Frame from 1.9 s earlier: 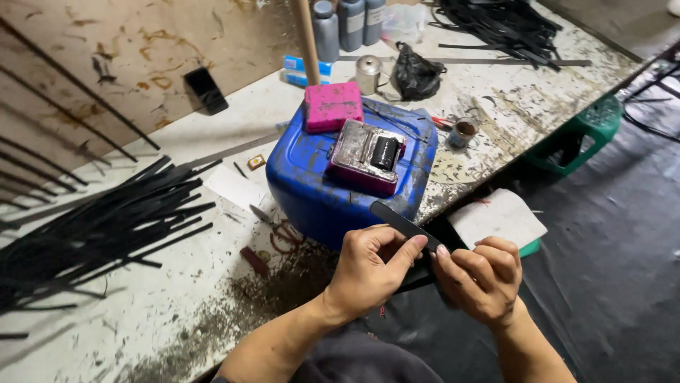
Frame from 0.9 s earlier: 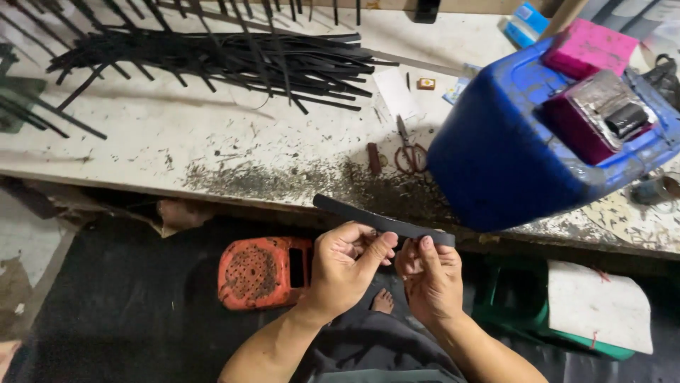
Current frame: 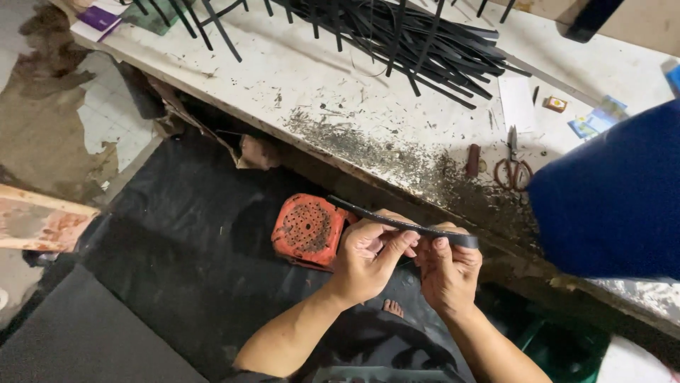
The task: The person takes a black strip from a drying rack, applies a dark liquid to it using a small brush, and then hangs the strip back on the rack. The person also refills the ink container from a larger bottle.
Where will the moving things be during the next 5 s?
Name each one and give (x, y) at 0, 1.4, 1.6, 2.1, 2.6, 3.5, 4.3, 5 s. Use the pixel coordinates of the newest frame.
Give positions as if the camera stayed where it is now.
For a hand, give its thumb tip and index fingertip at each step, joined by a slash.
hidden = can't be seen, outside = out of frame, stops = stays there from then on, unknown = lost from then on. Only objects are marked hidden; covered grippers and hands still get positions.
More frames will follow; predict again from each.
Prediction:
long black strip: (412, 228) (349, 242) (342, 246) (340, 261) (335, 259) (320, 262) (317, 268) (292, 276)
left hand: (413, 238)/(416, 239) (367, 252)/(372, 252) (352, 258)/(354, 259) (356, 268)/(364, 269) (334, 268)/(342, 275) (314, 274)/(322, 280) (312, 279)/(320, 283) (303, 283)/(314, 282)
right hand: (441, 240)/(435, 242) (409, 237)/(403, 236) (401, 240)/(404, 253) (395, 253)/(389, 254) (397, 246)/(400, 259) (381, 244)/(385, 257) (353, 260)/(350, 258) (337, 272)/(344, 291)

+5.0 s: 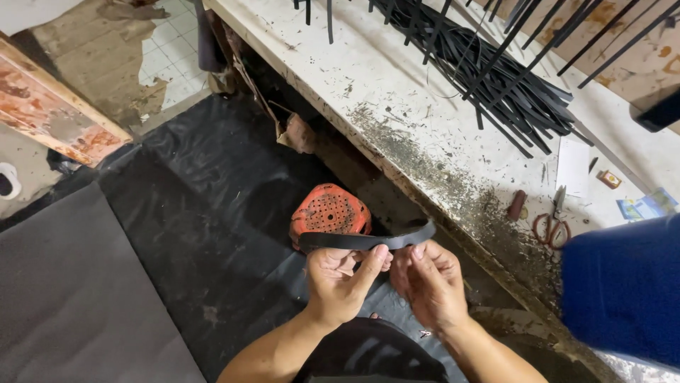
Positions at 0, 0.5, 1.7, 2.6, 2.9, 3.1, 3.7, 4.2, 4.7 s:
long black strip: (370, 243) (370, 247) (371, 247) (369, 244) (369, 243) (369, 242) (371, 247) (365, 246) (356, 249)
left hand: (384, 251)/(391, 254) (390, 259)/(392, 260) (393, 259)/(395, 259) (388, 255)/(390, 254) (386, 253)/(389, 256) (385, 252)/(388, 253) (387, 257)/(391, 258) (378, 254)/(380, 260) (368, 256)/(373, 258)
right hand: (414, 252)/(412, 273) (421, 251)/(409, 234) (414, 251)/(412, 242) (436, 230)/(435, 232) (457, 226)/(456, 232) (447, 241)/(457, 254) (425, 239)/(430, 236) (391, 288)/(395, 289) (397, 287)/(407, 278)

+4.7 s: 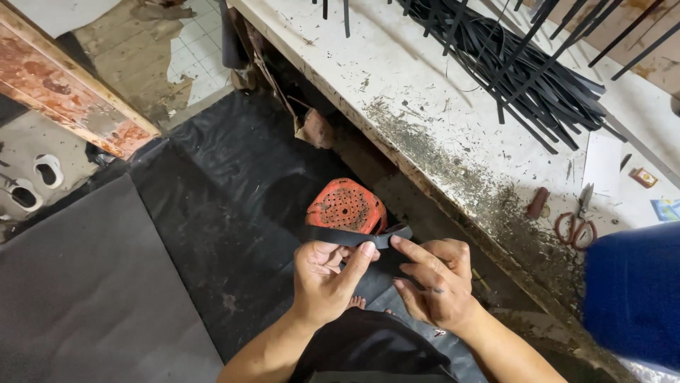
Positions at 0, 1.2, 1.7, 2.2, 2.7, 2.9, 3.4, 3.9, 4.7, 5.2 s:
long black strip: (359, 239) (364, 234) (361, 226) (370, 211) (361, 199) (340, 200) (319, 194) (324, 161) (307, 102) (314, 52)
left hand: (370, 247)/(376, 249) (349, 251)/(356, 254) (327, 245)/(335, 258) (297, 240)/(308, 256) (297, 234)/(304, 243) (294, 233)/(288, 264) (288, 223)/(292, 234) (283, 194)/(289, 207) (254, 144)/(263, 157) (260, 92)/(264, 105)
right hand: (399, 279)/(409, 270) (381, 234)/(382, 239) (383, 225)/(377, 220) (443, 193)/(437, 206) (472, 187)/(479, 197) (441, 188)/(449, 200) (415, 171)/(429, 185) (415, 130)/(429, 133) (406, 61)/(420, 63) (416, 16)/(428, 23)

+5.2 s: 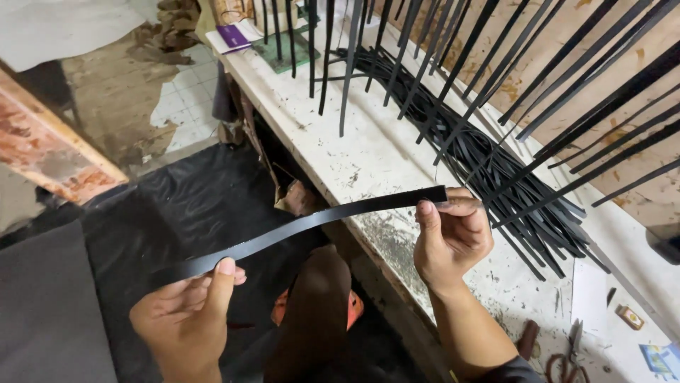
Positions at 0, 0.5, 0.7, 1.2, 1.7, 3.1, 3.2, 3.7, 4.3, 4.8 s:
long black strip: (301, 224) (462, 152) (563, 74) outside outside outside outside outside outside outside
left hand: (226, 259)/(229, 276) (279, 166)/(268, 142) outside outside/(408, 16) outside unknown
right hand: (425, 202)/(438, 212) outside unknown

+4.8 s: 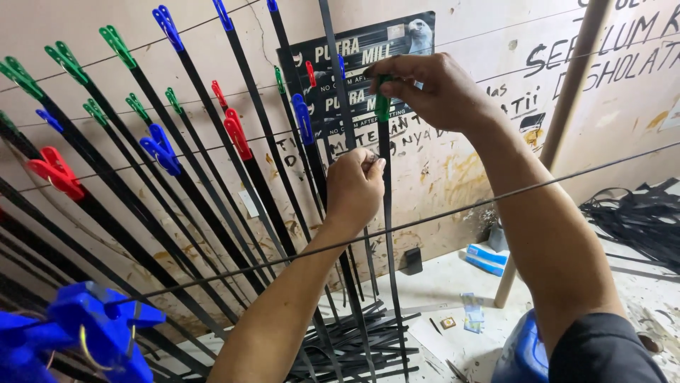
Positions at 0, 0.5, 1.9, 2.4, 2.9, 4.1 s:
long black strip: (389, 239) (391, 244) (407, 249) stops
green clothespin: (382, 99) (384, 106) (389, 115) hidden hidden hidden
left hand: (380, 162)/(378, 178) (381, 160)/(382, 175) (348, 375)/(359, 358) outside outside outside
right hand: (381, 87)/(367, 77) (381, 99)/(366, 83) (372, 314)/(366, 318) outside outside outside

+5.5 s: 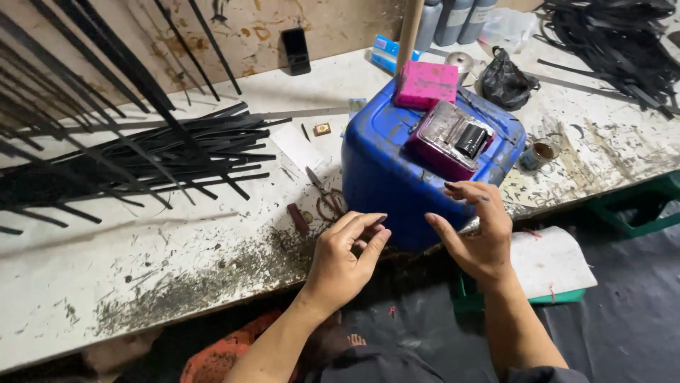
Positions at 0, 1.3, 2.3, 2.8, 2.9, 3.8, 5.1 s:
metal cover plate of the ink box: (446, 130) (449, 121) (452, 126) (455, 125) (456, 123) (430, 135) (395, 80)
left hand: (387, 229)/(387, 216) (425, 154)/(447, 105) (428, 157)/(446, 108) (423, 157)/(452, 100) (425, 151)/(452, 96) (403, 121)/(404, 126) (400, 113)/(398, 119)
right hand: (430, 210)/(450, 187) (446, 175)/(484, 112) (446, 180)/(485, 121) (449, 180)/(493, 122) (449, 178)/(494, 121) (447, 195)/(467, 186) (447, 188)/(505, 117)

